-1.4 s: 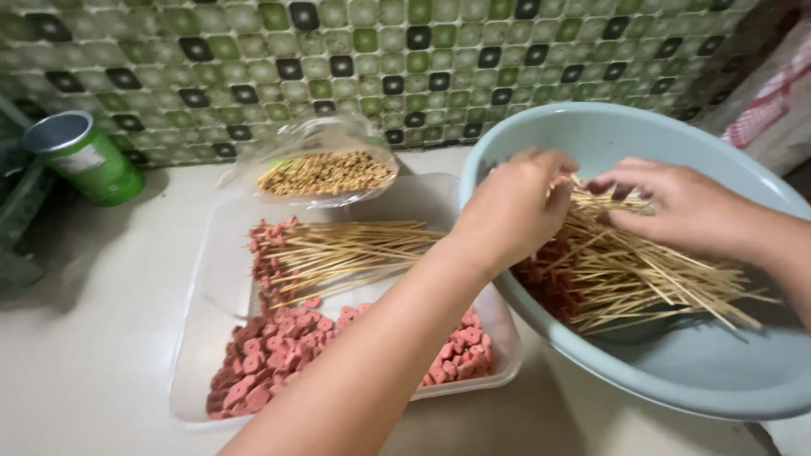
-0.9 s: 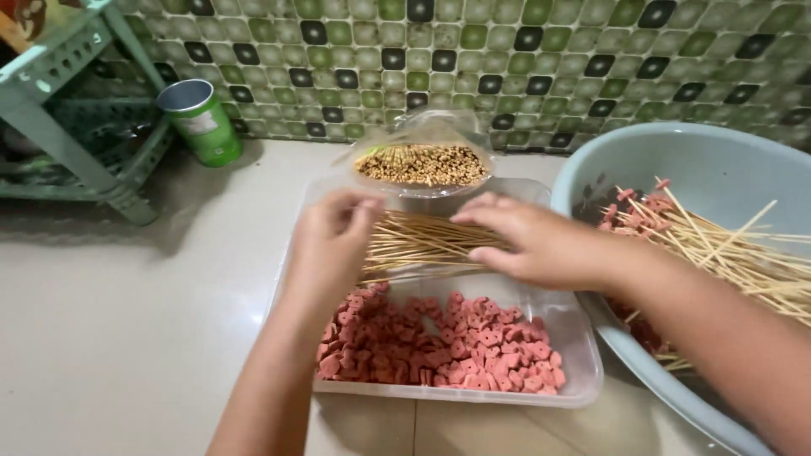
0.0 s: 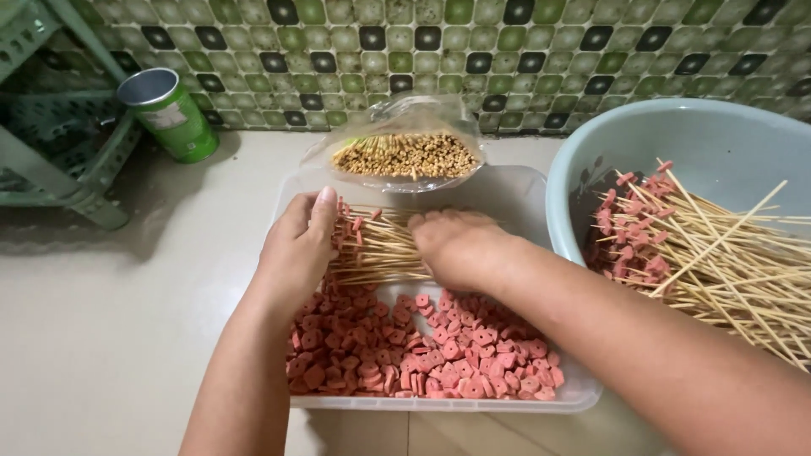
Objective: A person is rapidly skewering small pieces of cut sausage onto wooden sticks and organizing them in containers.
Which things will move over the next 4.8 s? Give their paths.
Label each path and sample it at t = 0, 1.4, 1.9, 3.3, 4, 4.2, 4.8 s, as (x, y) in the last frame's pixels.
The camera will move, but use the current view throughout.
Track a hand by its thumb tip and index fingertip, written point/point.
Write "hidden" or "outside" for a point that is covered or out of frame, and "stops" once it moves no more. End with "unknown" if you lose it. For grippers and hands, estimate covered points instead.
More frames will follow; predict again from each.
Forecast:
bundle of sausage-tipped skewers: (390, 241) (369, 226) (387, 195) (717, 246) hidden hidden hidden
bundle of sausage-tipped skewers: hidden hidden (403, 256) (403, 256) (403, 256) (403, 256) (384, 245)
left hand: (329, 188)/(332, 200) (248, 124)/(318, 137) (205, 105)/(322, 114) (670, 237)/(677, 204) (320, 236)/(349, 209) (300, 204)/(314, 178) (281, 179)/(300, 172)
right hand: (425, 256)/(425, 235) (394, 242)/(375, 220) (413, 217)/(415, 235) (728, 271)/(715, 227) (466, 253)/(450, 242) (425, 269)/(419, 236) (406, 293)/(408, 256)

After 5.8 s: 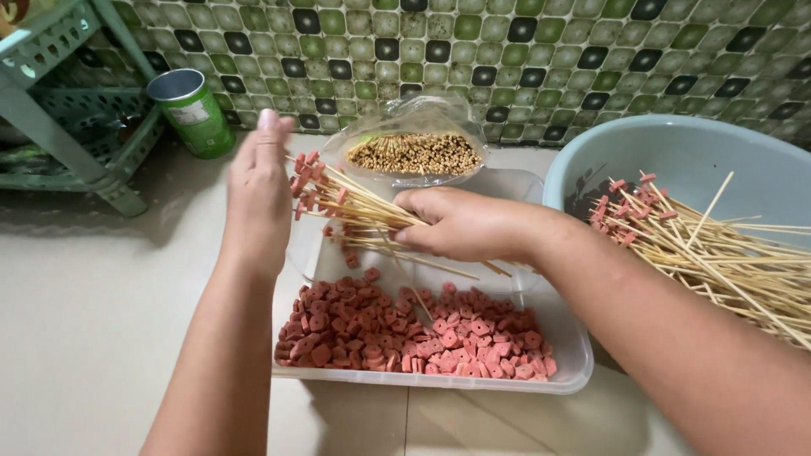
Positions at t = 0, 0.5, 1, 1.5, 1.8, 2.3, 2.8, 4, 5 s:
bundle of sausage-tipped skewers: (378, 213) (366, 195) (357, 178) (358, 194) (396, 189) (628, 189) (761, 249) hidden hidden
small bundle of sausage-tipped skewers: (365, 243) (365, 243) (365, 243) (365, 243) (365, 243) (365, 243) (365, 243) (392, 236) (383, 248)
left hand: (267, 116)/(294, 120) (215, 115)/(301, 112) (190, 143)/(297, 84) (334, 125)/(294, 104) (359, 71)/(296, 55) (554, 89)/(492, 66) (729, 176)/(698, 165) (332, 209)/(344, 196) (277, 187)/(291, 163)
right hand: (413, 237)/(395, 238) (398, 226)/(376, 228) (376, 221)/(369, 217) (364, 223)/(374, 246) (403, 196)/(394, 228) (627, 235)/(618, 257) (787, 280)/(762, 281) (386, 272)/(422, 217) (417, 268)/(424, 275)

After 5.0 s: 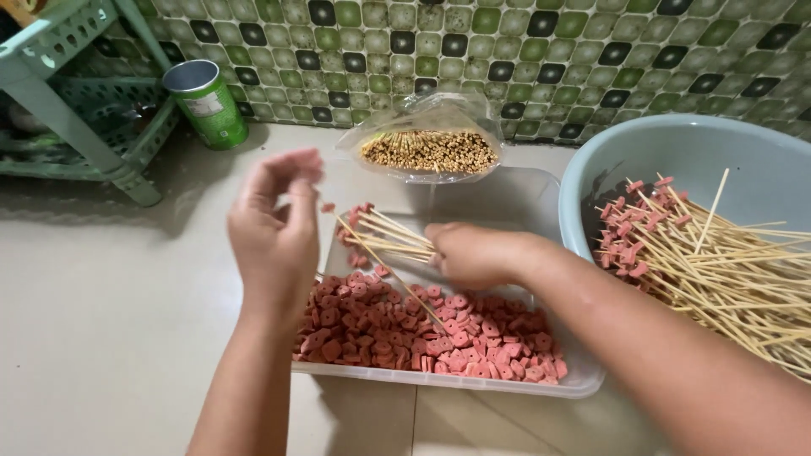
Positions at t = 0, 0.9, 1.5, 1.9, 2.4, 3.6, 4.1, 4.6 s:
small bundle of sausage-tipped skewers: (405, 242) (436, 210) (406, 208) (394, 221) (473, 200) hidden hidden hidden
left hand: (302, 176)/(317, 152) (275, 100)/(350, 93) (317, 228)/(393, 196) (399, 220)/(437, 218) (514, 217)/(526, 202) (644, 204)/(659, 175) (450, 163)/(447, 149) (472, 186)/(461, 188)
right hand: (438, 263)/(443, 271) (472, 246)/(466, 256) (437, 244)/(426, 256) (440, 269)/(426, 268) (549, 276)/(504, 271) outside (572, 337)/(544, 335) (544, 351)/(518, 352)

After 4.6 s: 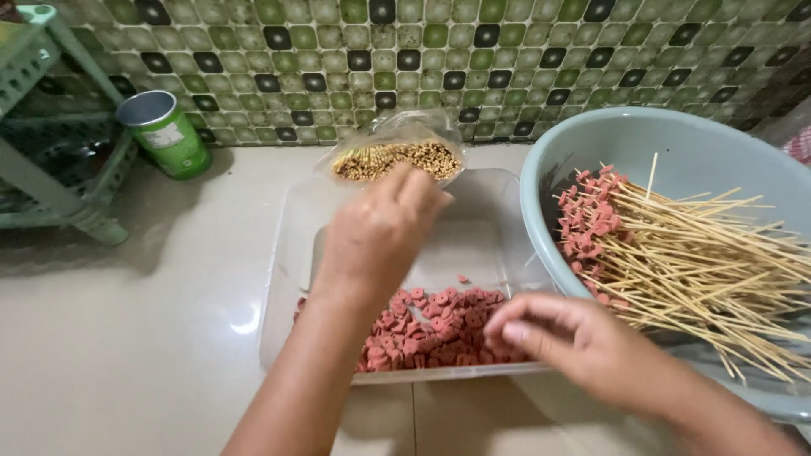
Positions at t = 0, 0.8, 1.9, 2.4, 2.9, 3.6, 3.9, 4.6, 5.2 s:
single wooden skewer: hidden (491, 257) (425, 277) (421, 279) (429, 282) (426, 282) (431, 282) (422, 277) (416, 282)
left hand: (432, 191)/(422, 194) (447, 327)/(446, 321) (378, 314)/(370, 296) (367, 303)/(373, 302) (377, 296)/(382, 286) (395, 349)/(406, 331) (391, 327)/(405, 321) (361, 252)/(354, 226) (353, 253)/(345, 220)
right hand: (515, 334)/(493, 339) (498, 277)/(465, 255) (472, 305)/(452, 285) (468, 308)/(450, 290) (472, 310)/(452, 289) (474, 314)/(448, 290) (476, 314)/(451, 288) (474, 317)/(440, 280) (473, 319)/(443, 290)

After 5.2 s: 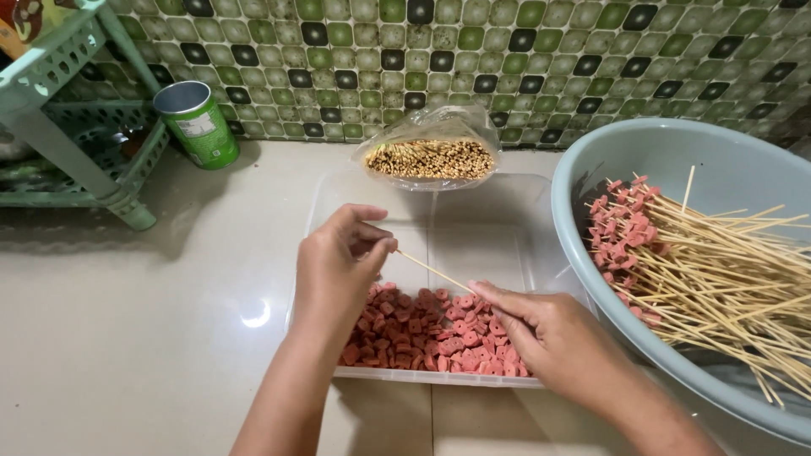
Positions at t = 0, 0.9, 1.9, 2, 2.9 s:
single wooden skewer: (454, 280) (440, 258) (447, 228) stops
left hand: (389, 248)/(382, 214) (403, 243)/(404, 244) (442, 157)/(435, 163) (419, 160)/(417, 168) (471, 190)/(475, 181)
right hand: (508, 321)/(477, 290) (500, 309)/(478, 274) (502, 316)/(485, 296) (499, 313)/(486, 295) (517, 313)/(492, 291)

